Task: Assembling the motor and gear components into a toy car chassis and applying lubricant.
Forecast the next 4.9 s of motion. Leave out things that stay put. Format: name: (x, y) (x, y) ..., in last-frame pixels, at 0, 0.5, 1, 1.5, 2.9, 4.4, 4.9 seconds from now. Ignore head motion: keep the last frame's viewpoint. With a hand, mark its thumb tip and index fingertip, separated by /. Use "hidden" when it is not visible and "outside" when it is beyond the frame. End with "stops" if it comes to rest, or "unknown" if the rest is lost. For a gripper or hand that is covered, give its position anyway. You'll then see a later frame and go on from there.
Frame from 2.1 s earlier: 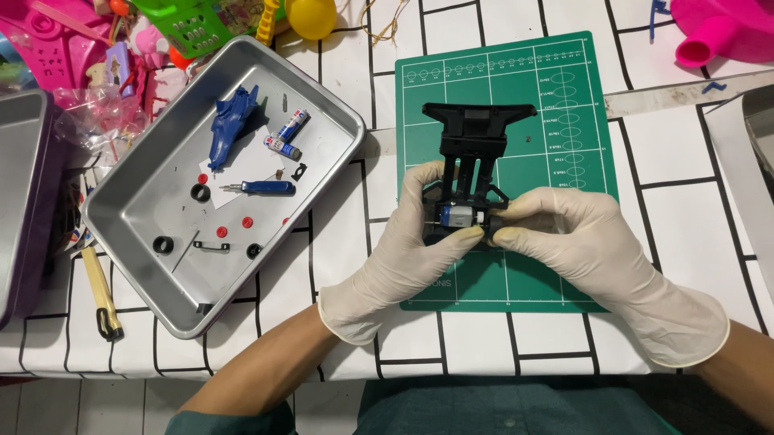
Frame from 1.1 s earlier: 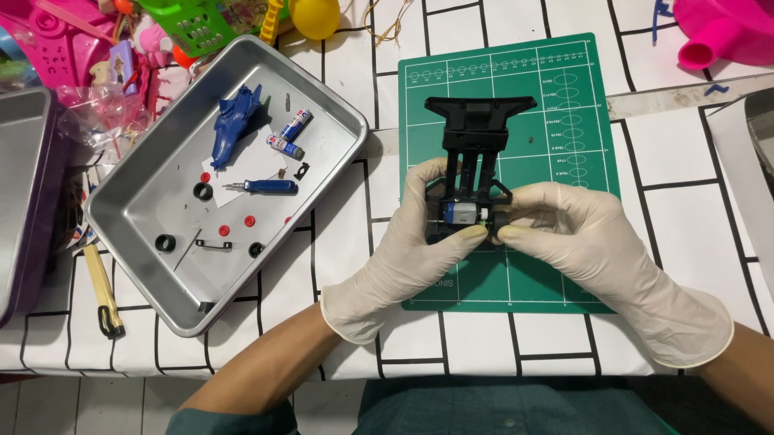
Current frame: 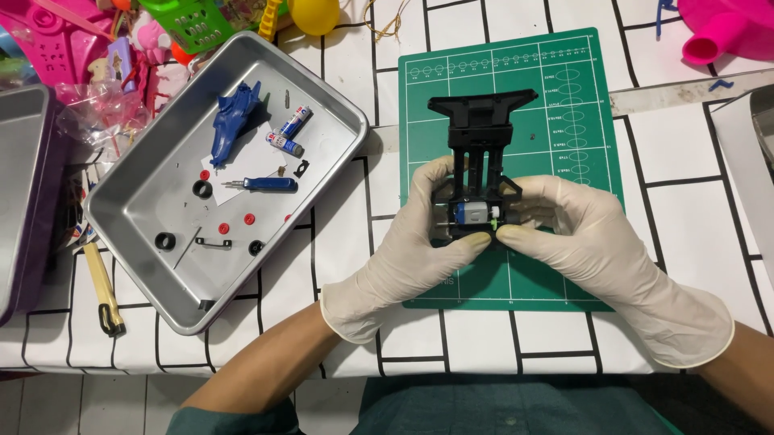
black toy car chassis with motor: (478, 164) (486, 169) (489, 167) (508, 155) (503, 151) (506, 151) (548, 129)
left hand: (486, 237)/(462, 164) (492, 243)/(468, 165) (495, 245)/(471, 162) (494, 246)/(475, 162) (486, 236)/(473, 164) (489, 237)/(475, 164) (327, 191)/(325, 149)
right hand: (501, 236)/(497, 193) (503, 230)/(499, 195) (506, 227)/(502, 192) (519, 218)/(519, 181) (520, 220)/(515, 175) (518, 222)/(518, 180) (548, 204)/(556, 167)

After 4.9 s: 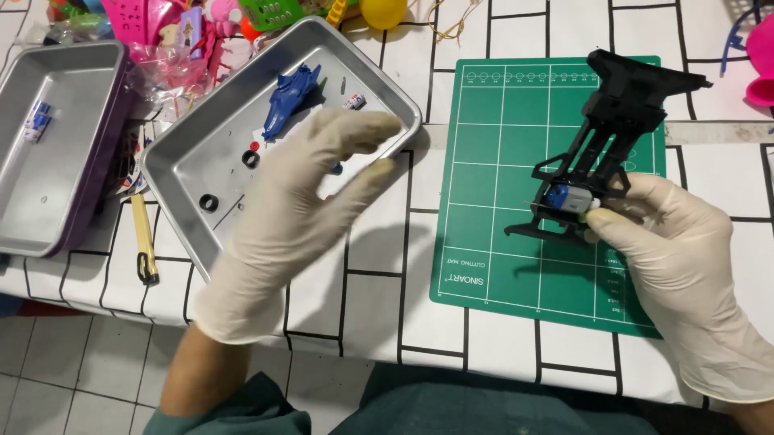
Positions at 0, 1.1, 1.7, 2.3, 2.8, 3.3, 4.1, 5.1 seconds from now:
black toy car chassis with motor: (602, 145) (595, 144) (599, 142) (590, 145) (587, 149) (587, 151) (561, 168) (549, 175)
small black wheel: hidden (381, 208) (499, 194) (503, 200) (505, 201) (506, 207) (500, 221) (493, 224)
left hand: (392, 168)/(396, 129) (375, 222)/(389, 192) (495, 204)/(507, 179) (504, 215)/(508, 188) (503, 218)/(511, 185) (500, 218)/(511, 188) (494, 222)/(504, 214) (490, 226)/(497, 215)
right hand: (591, 218)/(604, 183) (586, 217)/(597, 182) (589, 215)/(601, 176) (581, 221)/(593, 177) (579, 223)/(592, 178) (576, 224)/(591, 179) (570, 239)/(576, 190) (562, 243)/(566, 193)

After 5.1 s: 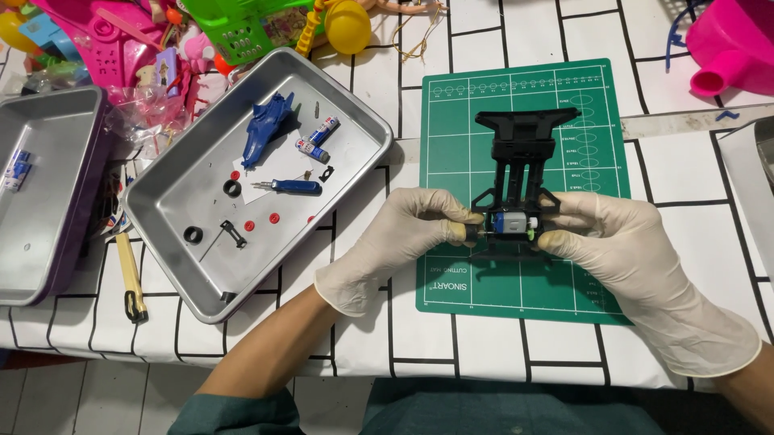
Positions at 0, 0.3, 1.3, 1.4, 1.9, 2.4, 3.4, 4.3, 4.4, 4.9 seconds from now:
black toy car chassis with motor: (519, 179) (518, 170) (515, 176) (514, 177) (517, 182) (517, 183) (517, 182) (516, 183) (516, 182) (529, 154)
small black wheel: (472, 231) (467, 222) (465, 226) (469, 229) (472, 233) (473, 232) (475, 230) (475, 233) (475, 232) (479, 209)
left hand: (469, 233)/(474, 222) (463, 222)/(474, 210) (464, 224)/(473, 211) (463, 228)/(472, 215) (470, 232)/(475, 220) (471, 231)/(478, 219) (471, 228)/(480, 220) (477, 232)/(475, 230) (475, 233)/(475, 232) (477, 216)/(483, 198)
right hand: (538, 243)/(537, 195) (539, 232)/(533, 190) (541, 234)/(525, 203) (540, 232)/(527, 204) (541, 234)/(530, 211) (540, 235)/(531, 212) (537, 235)/(529, 211) (536, 234)/(531, 211) (537, 235)/(531, 212) (544, 219)/(539, 183)

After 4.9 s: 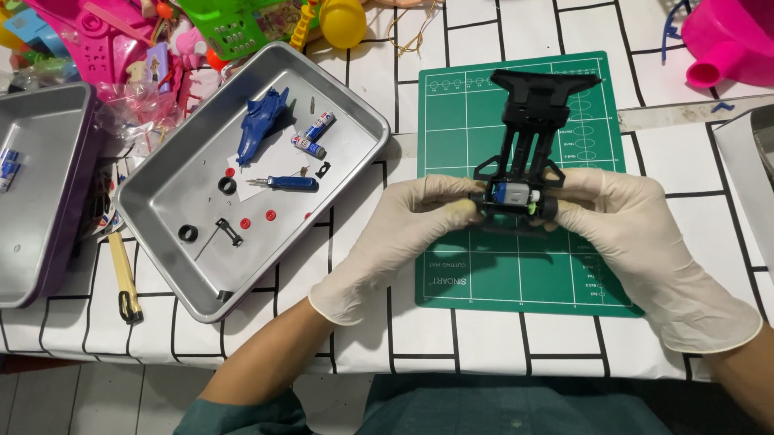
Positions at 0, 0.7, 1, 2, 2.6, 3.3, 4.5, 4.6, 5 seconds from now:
black toy car chassis with motor: (527, 147) (516, 159) (524, 166) (523, 166) (522, 167) (510, 175) (502, 188) stops
small black wheel: (478, 203) (472, 209) (473, 212) (473, 212) (471, 214) (477, 214) (476, 218) (473, 225) (473, 225)
left hand: (476, 210)/(482, 192) (481, 225)/(474, 200) (482, 227)/(476, 204) (482, 220)/(477, 198) (482, 228)/(479, 197) (480, 226)/(478, 181) (480, 222)/(473, 181) (478, 219)/(469, 179) (413, 211)/(414, 174)
right hand: (542, 212)/(537, 177) (545, 216)/(535, 185) (551, 201)/(540, 193) (551, 204)/(544, 189) (556, 202)/(549, 185) (547, 201)/(541, 168) (542, 196)/(530, 174) (546, 195)/(532, 172) (566, 192)/(556, 167)

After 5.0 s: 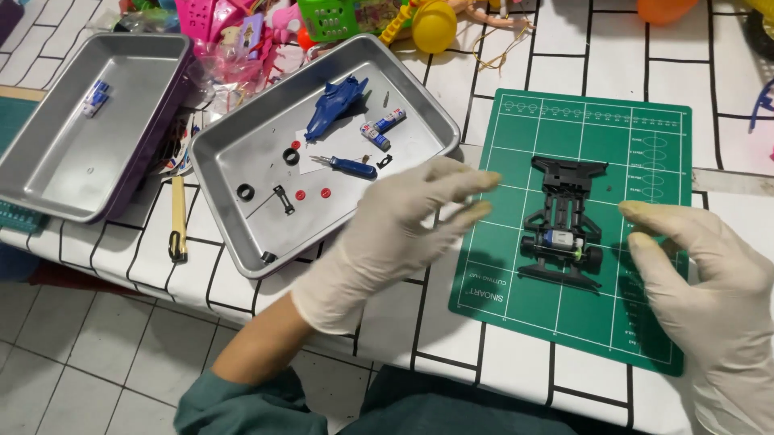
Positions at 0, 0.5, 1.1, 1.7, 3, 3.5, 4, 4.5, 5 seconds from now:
small black wheel: (269, 257) (269, 257) (269, 257) (269, 257) (266, 255) (542, 221) (538, 220) (545, 233) (545, 237)
thin metal axle rod: (260, 205) (258, 195) hidden hidden (627, 244) (611, 238) (583, 225) (561, 239) (557, 243)
left hand: (483, 216)/(497, 180) (262, 195)/(259, 189) (254, 175)/(248, 169) (608, 300)/(617, 296) (257, 252)/(269, 250) (534, 224)/(559, 206) (532, 229)/(551, 203) (536, 245)/(550, 218) (538, 249)/(550, 225)
right hand: (637, 232)/(633, 206) (628, 243)/(618, 220) (633, 247)/(626, 223) (590, 325)/(589, 261) (620, 265)/(613, 236) (608, 253)/(609, 239) (611, 240)/(600, 224) (577, 252)/(569, 232) (571, 255)/(564, 234)

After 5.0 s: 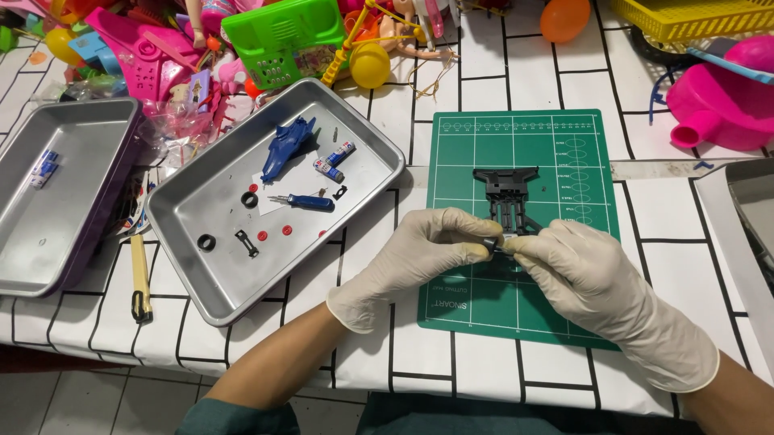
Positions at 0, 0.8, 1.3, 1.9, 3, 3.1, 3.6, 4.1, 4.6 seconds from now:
small black wheel: (492, 244) (486, 260) (490, 263) (489, 266) hidden hidden (494, 277) hidden hidden
left hand: (487, 256)/(494, 232) (484, 260)/(491, 244) (482, 261)/(476, 255) (485, 263)/(477, 261) (487, 272)/(494, 263) (488, 280)/(499, 279) (487, 279)/(491, 266) (494, 275)/(510, 281) (483, 257)/(497, 251)
right hand: (518, 257)/(507, 239) (516, 270)/(506, 256) (513, 275)/(499, 262) (510, 275)/(501, 266) (514, 282)/(505, 272) (514, 287)/(504, 278) (518, 282)/(511, 279) (509, 283)/(508, 276) (518, 272)/(507, 261)

